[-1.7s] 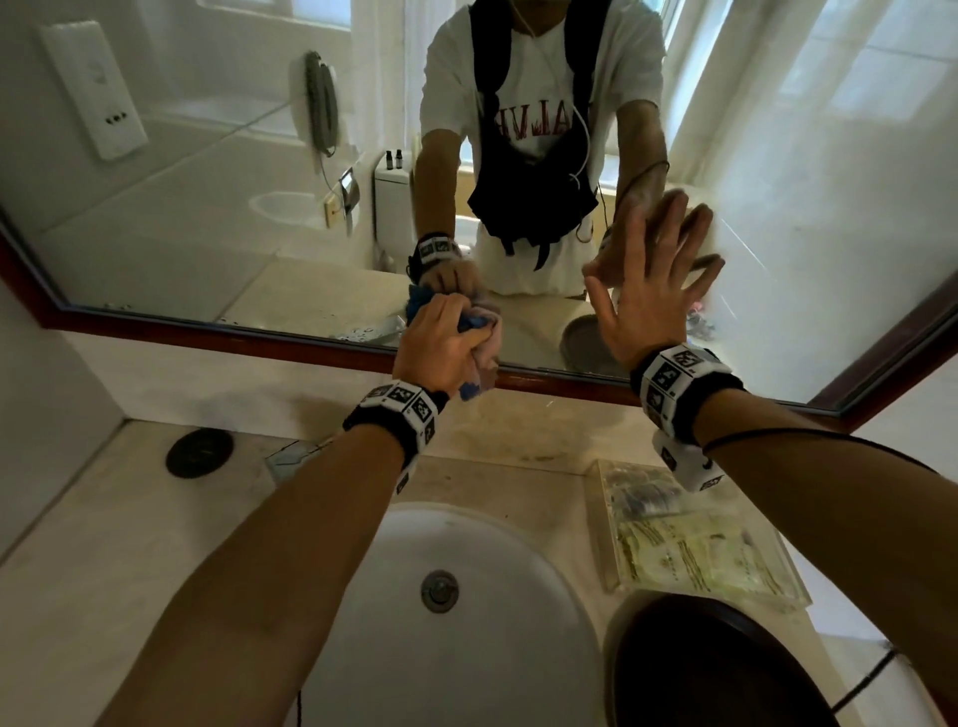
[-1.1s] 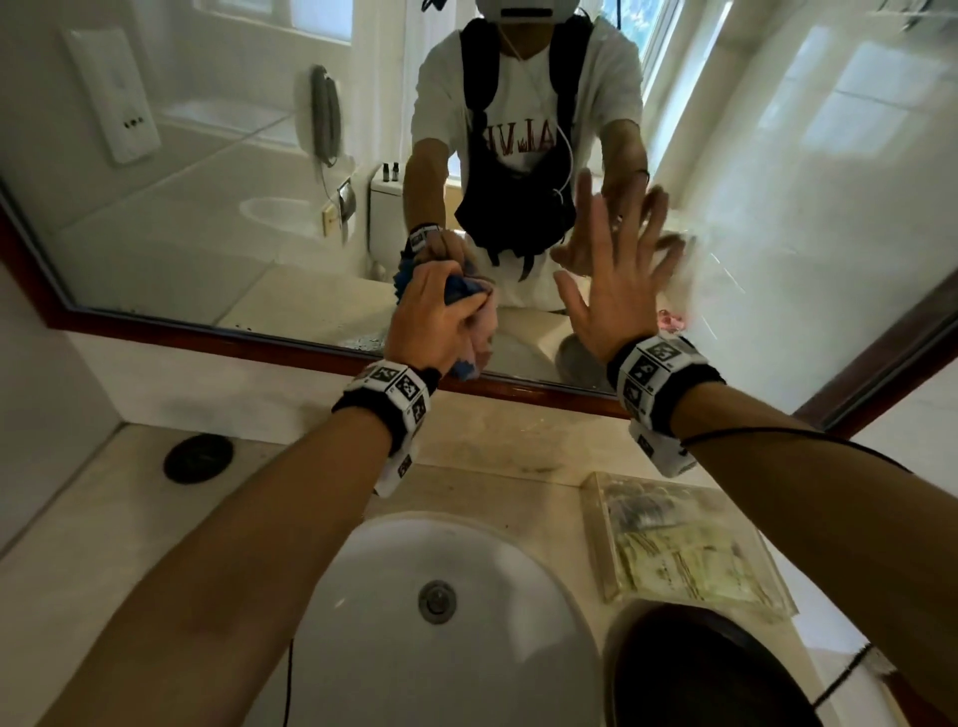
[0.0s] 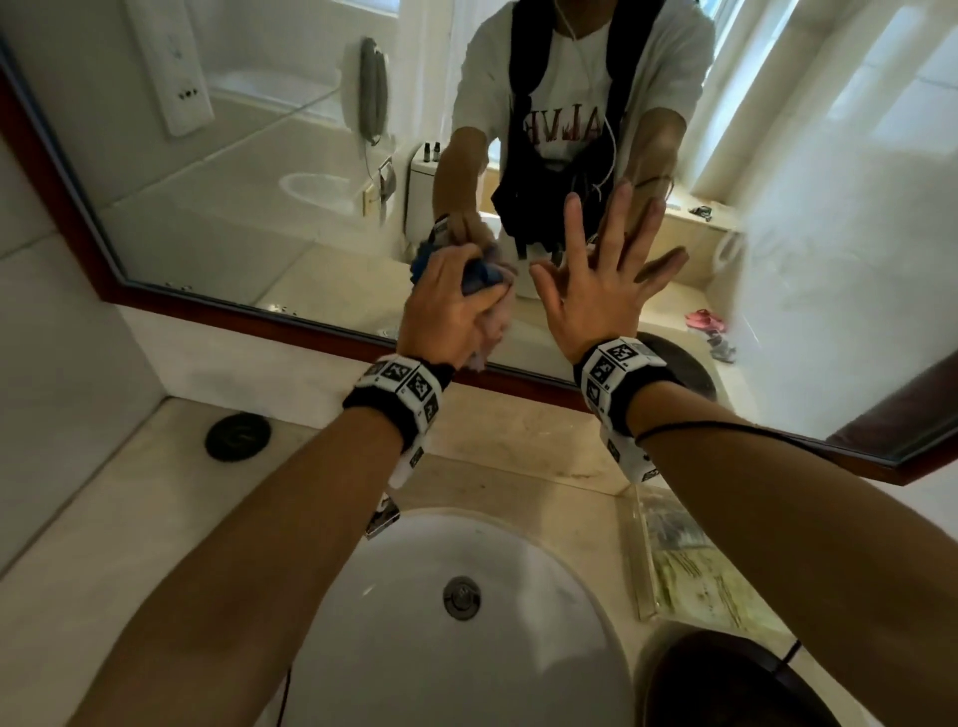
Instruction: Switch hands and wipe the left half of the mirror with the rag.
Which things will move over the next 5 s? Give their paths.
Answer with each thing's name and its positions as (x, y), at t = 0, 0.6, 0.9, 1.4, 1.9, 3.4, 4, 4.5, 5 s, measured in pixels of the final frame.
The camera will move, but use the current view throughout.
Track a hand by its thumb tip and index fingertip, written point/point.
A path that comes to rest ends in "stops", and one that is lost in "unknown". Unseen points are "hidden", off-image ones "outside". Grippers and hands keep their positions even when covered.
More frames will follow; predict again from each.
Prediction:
blue and pink rag: (481, 297) (469, 306) (449, 356) (427, 270) (411, 346) (349, 241) (332, 324) (310, 254) (329, 325)
left hand: (499, 290)/(481, 259) (475, 303)/(461, 278) (447, 377)/(453, 370) (437, 274)/(443, 257) (420, 341)/(418, 353) (364, 250)/(364, 238) (346, 325)/(340, 334) (326, 257)/(327, 260) (345, 336)/(337, 346)
right hand: (535, 259)/(579, 196) (536, 263)/(577, 201) (538, 262)/(578, 207) (511, 290)/(555, 225) (486, 293)/(539, 235) (426, 304)/(428, 220) (383, 267)/(398, 196) stops

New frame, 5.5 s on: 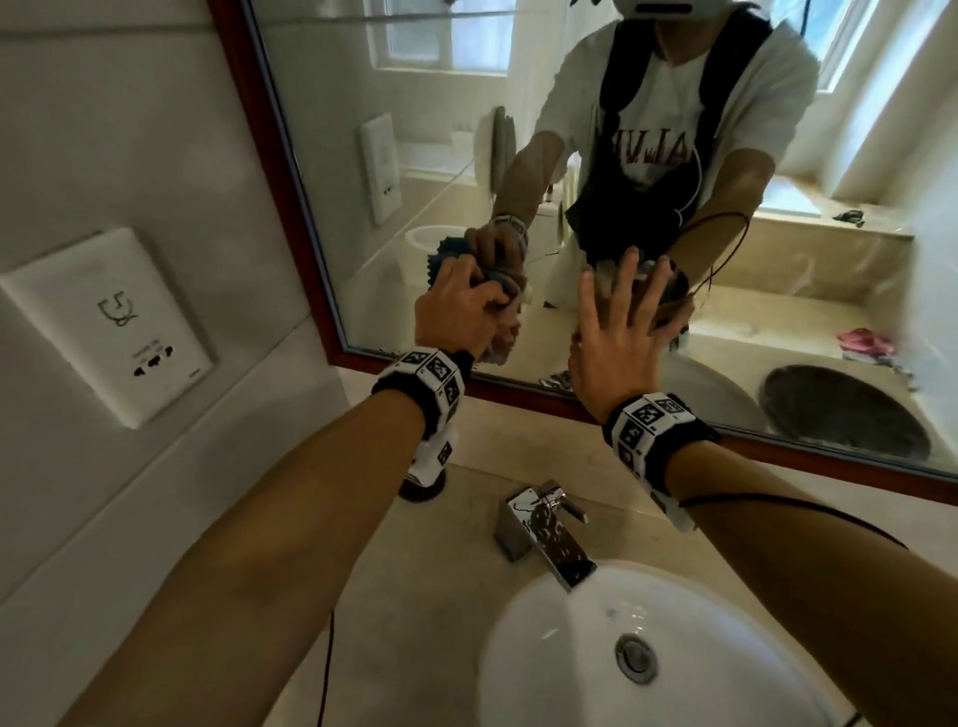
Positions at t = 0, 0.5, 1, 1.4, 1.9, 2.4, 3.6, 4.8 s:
blue and pink rag: (493, 297) (464, 371) (445, 289) (452, 293) (439, 351) (402, 303) (364, 312) (392, 219)
left hand: (505, 296)/(498, 309) (475, 390)/(464, 392) (451, 289)/(453, 302) (451, 290)/(452, 306) (452, 367)/(443, 373) (407, 297)/(409, 313) (385, 312)/(364, 313) (418, 236)/(410, 232)
right hand: (582, 346)/(591, 270) (509, 335)/(523, 254) (505, 338)/(527, 267) (505, 337)/(522, 276) (504, 337)/(523, 275) (485, 323)/(470, 242) (474, 327)/(428, 258) (436, 166)/(437, 85)

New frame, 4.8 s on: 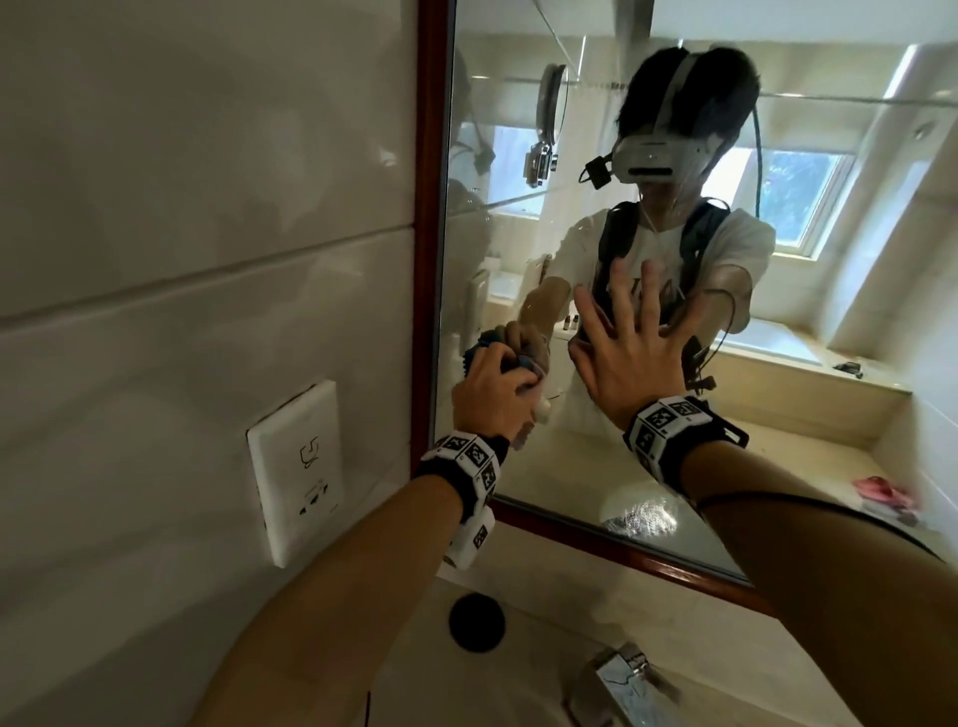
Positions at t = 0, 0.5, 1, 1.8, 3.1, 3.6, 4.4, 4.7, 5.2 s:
blue and pink rag: (516, 375) (544, 284) (559, 217) (480, 269) (576, 382) (559, 470) (616, 470) (630, 507) (651, 551)
left hand: (539, 391)/(532, 388) (533, 284)/(550, 281) (571, 218)/(572, 223) (491, 264)/(482, 272) (602, 409)/(589, 405) (573, 498)/(567, 490) (638, 505)/(623, 491) (655, 537)/(646, 534) (657, 560)/(662, 559)
right hand: (572, 341)/(585, 283) (582, 358)/(589, 294) (591, 292)/(602, 220) (581, 299)/(583, 239) (639, 382)/(652, 319) (633, 387)/(646, 337) (643, 444)/(649, 394) (683, 496)/(681, 447) (723, 557)/(703, 491)

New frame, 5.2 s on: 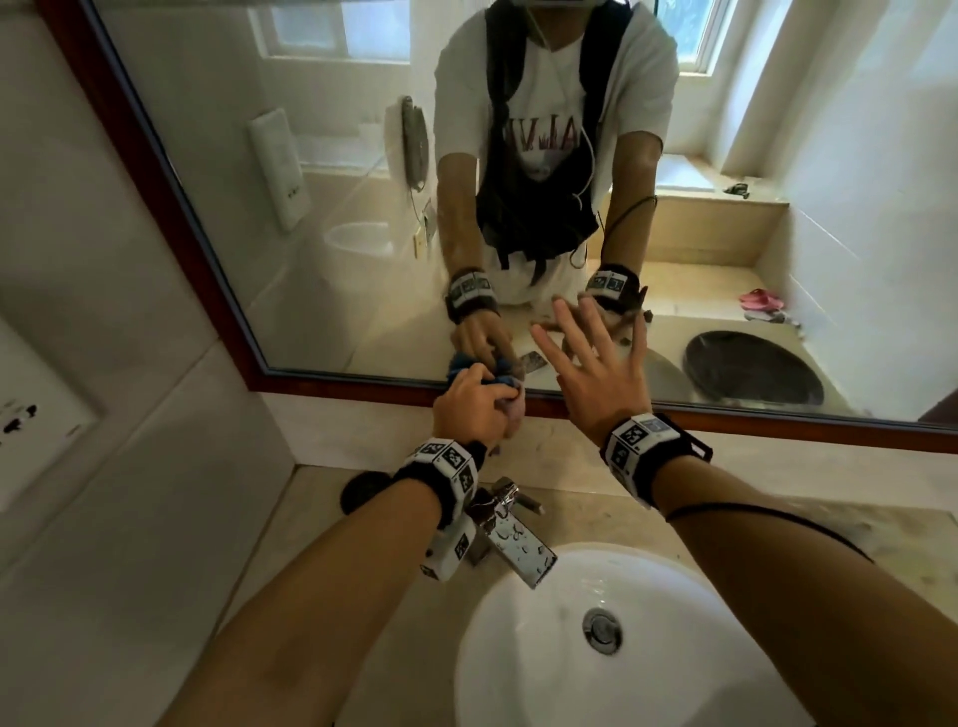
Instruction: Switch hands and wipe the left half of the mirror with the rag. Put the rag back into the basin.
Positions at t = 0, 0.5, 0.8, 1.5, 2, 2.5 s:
blue and pink rag: (501, 391) (540, 443) (567, 492) (652, 714) outside outside
left hand: (507, 398)/(513, 396) (516, 428)/(524, 395) (549, 491)/(555, 461) (660, 686)/(660, 643) (836, 701)/(799, 636) outside/(904, 649)
right hand: (567, 380)/(539, 321) (578, 449)/(585, 425) (573, 523)/(579, 486) outside/(653, 665) outside/(819, 689) outside

